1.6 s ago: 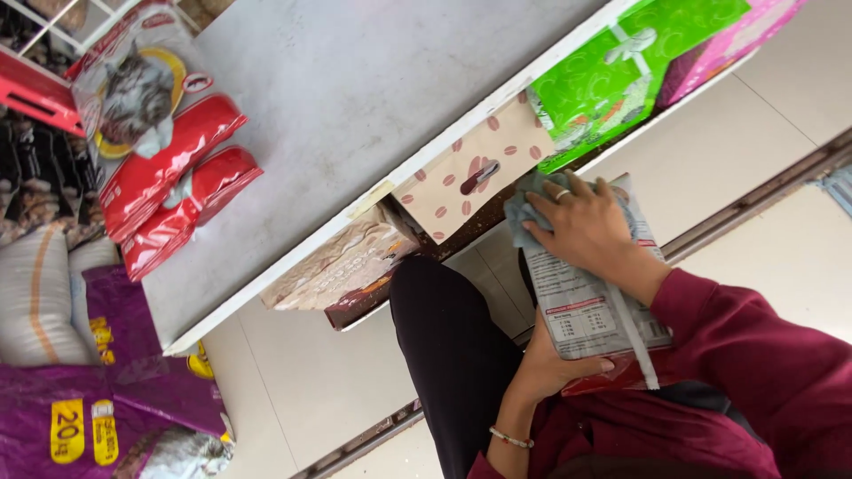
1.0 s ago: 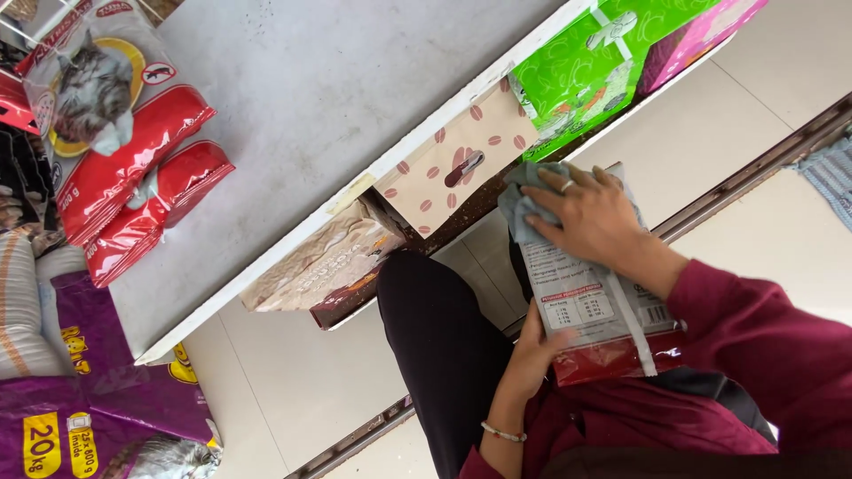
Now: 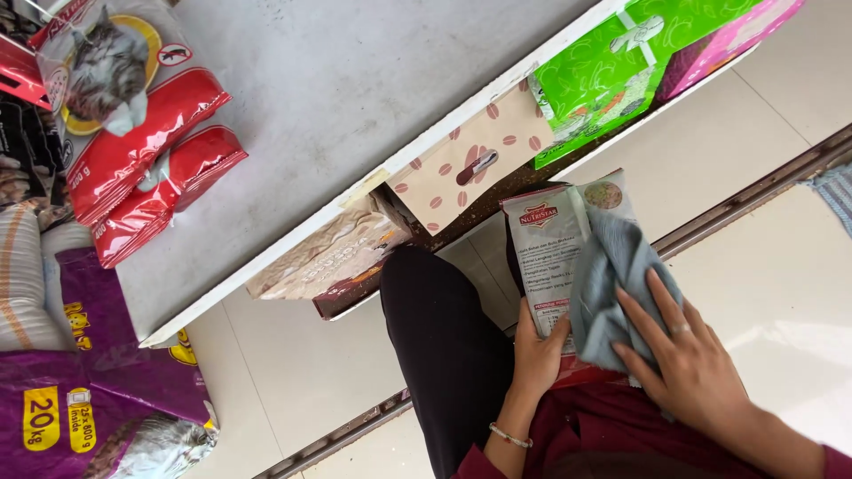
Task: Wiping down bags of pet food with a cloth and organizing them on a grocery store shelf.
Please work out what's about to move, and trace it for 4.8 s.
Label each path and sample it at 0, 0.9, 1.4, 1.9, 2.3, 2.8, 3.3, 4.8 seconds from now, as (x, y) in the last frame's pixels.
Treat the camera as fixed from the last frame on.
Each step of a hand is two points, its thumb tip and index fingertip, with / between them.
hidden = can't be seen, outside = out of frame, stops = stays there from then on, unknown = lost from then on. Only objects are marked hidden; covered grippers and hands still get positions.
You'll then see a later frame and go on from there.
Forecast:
blue-grey cloth: (615, 286) (603, 268) (578, 275) (554, 209) (540, 263) (577, 330) (568, 243) (588, 267)
red and silver NutriStar cat food bag: (575, 277) (557, 280) (552, 269) (592, 293) (591, 295) (601, 277) (608, 297) (589, 284)
left hand: (566, 317)/(556, 300) (559, 321)/(543, 293) (556, 326)/(536, 285) (592, 356)/(557, 297) (592, 366)/(558, 297) (496, 322)/(541, 302) (504, 328)/(547, 305) (576, 340)/(558, 288)
right hand: (619, 352)/(625, 291) (606, 331)/(606, 275) (580, 329)/(570, 282) (549, 211)/(551, 185) (542, 290)/(530, 267) (578, 393)/(546, 352) (544, 296)/(526, 259) (581, 318)/(574, 276)

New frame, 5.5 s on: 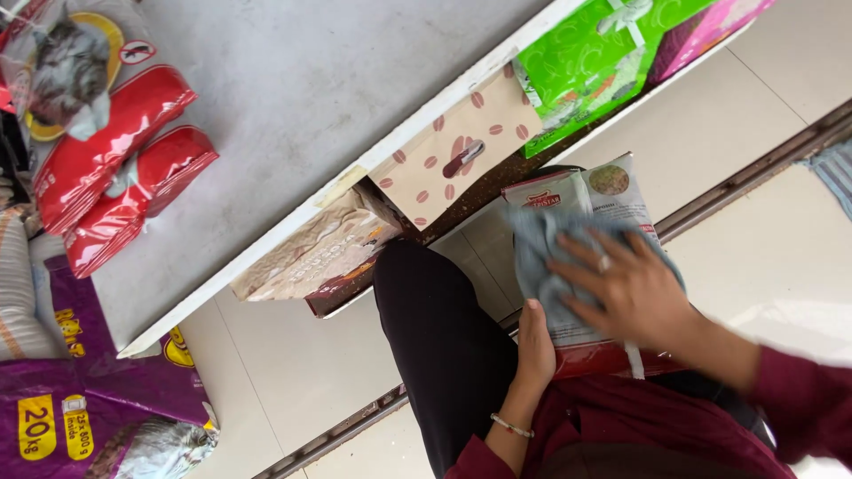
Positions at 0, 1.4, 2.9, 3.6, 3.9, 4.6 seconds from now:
blue-grey cloth: (566, 259) (586, 246) (575, 187) (551, 247) (595, 254) (703, 238)
red and silver NutriStar cat food bag: (599, 273) (593, 276) (594, 281) (598, 263) (582, 265) (672, 285)
left hand: (533, 298)/(531, 283) (538, 302)/(553, 284) (515, 287)/(527, 265) (512, 290)/(524, 274) (521, 299)/(544, 279) (791, 431)/(691, 300)
right hand: (560, 292)/(552, 266) (562, 297)/(552, 255) (541, 226)/(538, 195) (531, 297)/(516, 272) (587, 310)/(580, 266) (675, 284)/(658, 241)

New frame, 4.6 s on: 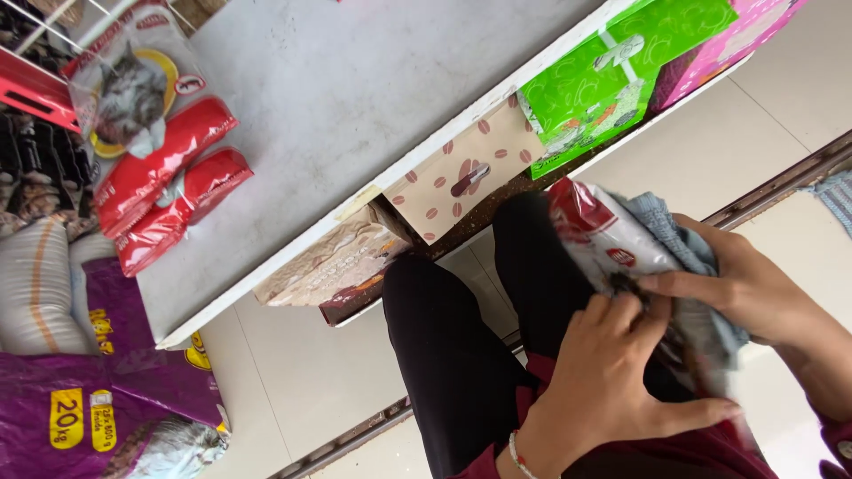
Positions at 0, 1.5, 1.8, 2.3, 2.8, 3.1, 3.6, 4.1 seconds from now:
blue-grey cloth: (682, 246) outside outside outside outside (272, 131) (348, 102) hidden
red and silver NutriStar cat food bag: (646, 286) outside outside outside outside stops
red and silver NutriStar cat food bag: (151, 125) (151, 125) (151, 125) (151, 125) (116, 154) (108, 168) (92, 231) (563, 277)
left hand: (732, 408)/(662, 300) outside outside outside (200, 95)/(146, 93) (211, 184)/(192, 203) (128, 204)/(192, 185) (528, 314)/(476, 234)
right hand: (655, 288)/(642, 249) outside outside outside (279, 21)/outside (216, 132)/(244, 105) (326, 151)/(326, 112) unknown

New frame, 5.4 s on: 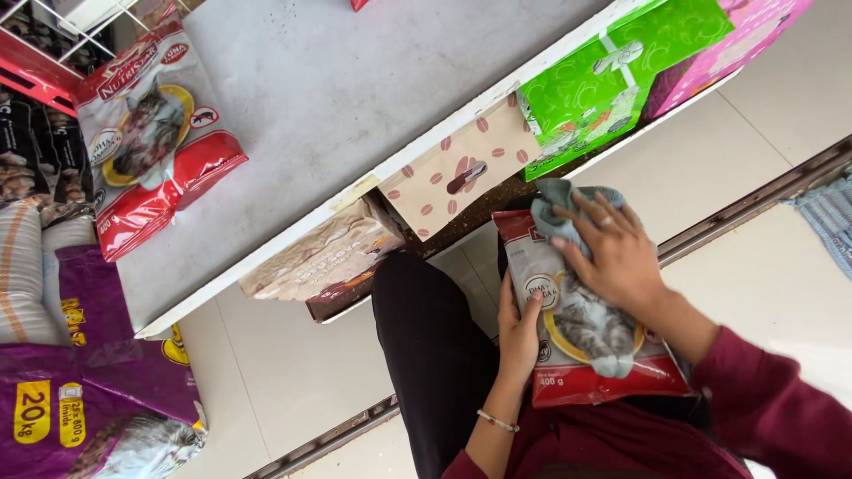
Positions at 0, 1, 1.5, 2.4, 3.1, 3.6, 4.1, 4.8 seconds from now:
blue-grey cloth: (570, 216) (597, 296) (580, 220) (562, 247) (576, 263) (595, 343) (543, 246) (680, 309)
red and silver NutriStar cat food bag: (588, 309) (572, 319) (596, 317) (604, 326) (590, 318) (583, 305) (582, 318) (581, 309)
left hand: (543, 294)/(514, 264) (553, 330)/(521, 274) (565, 330)/(527, 274) (575, 347)/(552, 293) (525, 309)/(523, 280) (518, 302)/(520, 279) (471, 301)/(510, 280) (544, 314)/(522, 278)
right hand: (550, 247)/(554, 216) (588, 351)/(581, 299) (540, 247)/(547, 211) (543, 292)/(531, 249) (565, 310)/(555, 264) (578, 402)/(555, 354) (507, 290)/(499, 247) (710, 338)/(707, 326)

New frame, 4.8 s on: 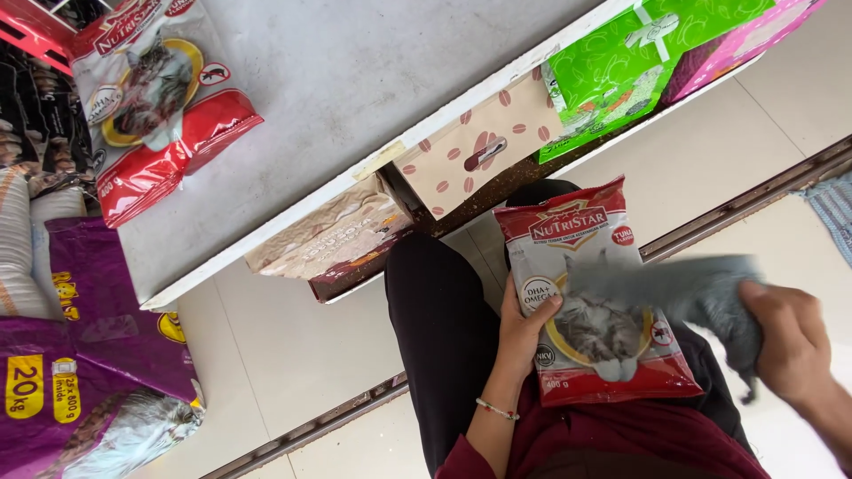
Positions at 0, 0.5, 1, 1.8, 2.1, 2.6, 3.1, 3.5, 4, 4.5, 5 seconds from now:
blue-grey cloth: (692, 295) (575, 203) (576, 317) (590, 203) (584, 206) (589, 216) (605, 298) (560, 194) (578, 297) (559, 294) (553, 210)
red and silver NutriStar cat food bag: (592, 295) (589, 295) (585, 272) (592, 294) (581, 297) (584, 292) (580, 275) (583, 289) (594, 270) (598, 275) (589, 298)
left hand: (557, 300)/(532, 265) (561, 296)/(520, 259) (548, 292)/(521, 256) (566, 283)/(525, 255) (548, 282)/(516, 259) (553, 289)/(523, 254) (522, 276)/(530, 258) (523, 268)/(505, 259) (514, 269)/(513, 257) (514, 270)/(519, 254) (488, 285)/(521, 261)
right hand: (722, 324)/(719, 312) (540, 230)/(538, 196) (551, 387)/(530, 334) (540, 241)/(540, 195) (527, 227)/(535, 184) (546, 258)/(543, 215) (572, 359)/(568, 297) (512, 232)/(510, 197) (562, 353)/(543, 306) (538, 349)/(524, 306) (509, 257)/(504, 224)

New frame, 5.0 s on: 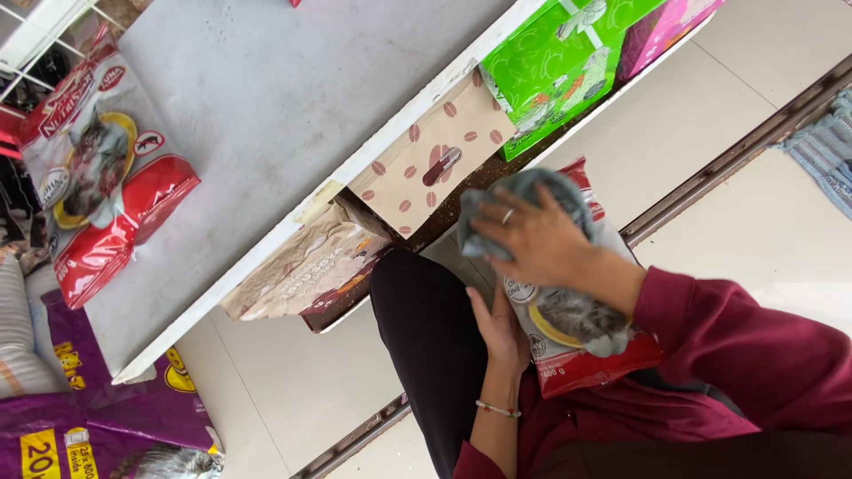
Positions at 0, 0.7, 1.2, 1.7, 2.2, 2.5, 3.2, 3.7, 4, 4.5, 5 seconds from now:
blue-grey cloth: (526, 210) (558, 280) (549, 202) (581, 295) (565, 201) (563, 198) (588, 199) (652, 209) (676, 249) (542, 272) (524, 245)
red and silver NutriStar cat food bag: (575, 293) (584, 270) (582, 289) (575, 266) (573, 289) (575, 289) (595, 289) (619, 299) (628, 357) (538, 330) (520, 306)
left hand: (472, 292)/(505, 263) (453, 304)/(517, 273) (512, 282)/(511, 261) (523, 290)/(509, 259) (535, 283)/(510, 261) (538, 276)/(507, 255) (557, 274)/(534, 252) (591, 283)/(577, 248) (592, 336)/(587, 279) (512, 312)/(492, 283) (504, 308)/(480, 279)
right hand: (488, 263)/(480, 230) (538, 340)/(520, 297) (513, 245)/(503, 200) (574, 362)/(542, 307) (526, 243)/(520, 198) (530, 233)/(524, 191) (564, 239)/(559, 183) (602, 264)/(614, 197) (619, 311)/(641, 240) (518, 309)/(512, 267) (491, 266)/(490, 233)

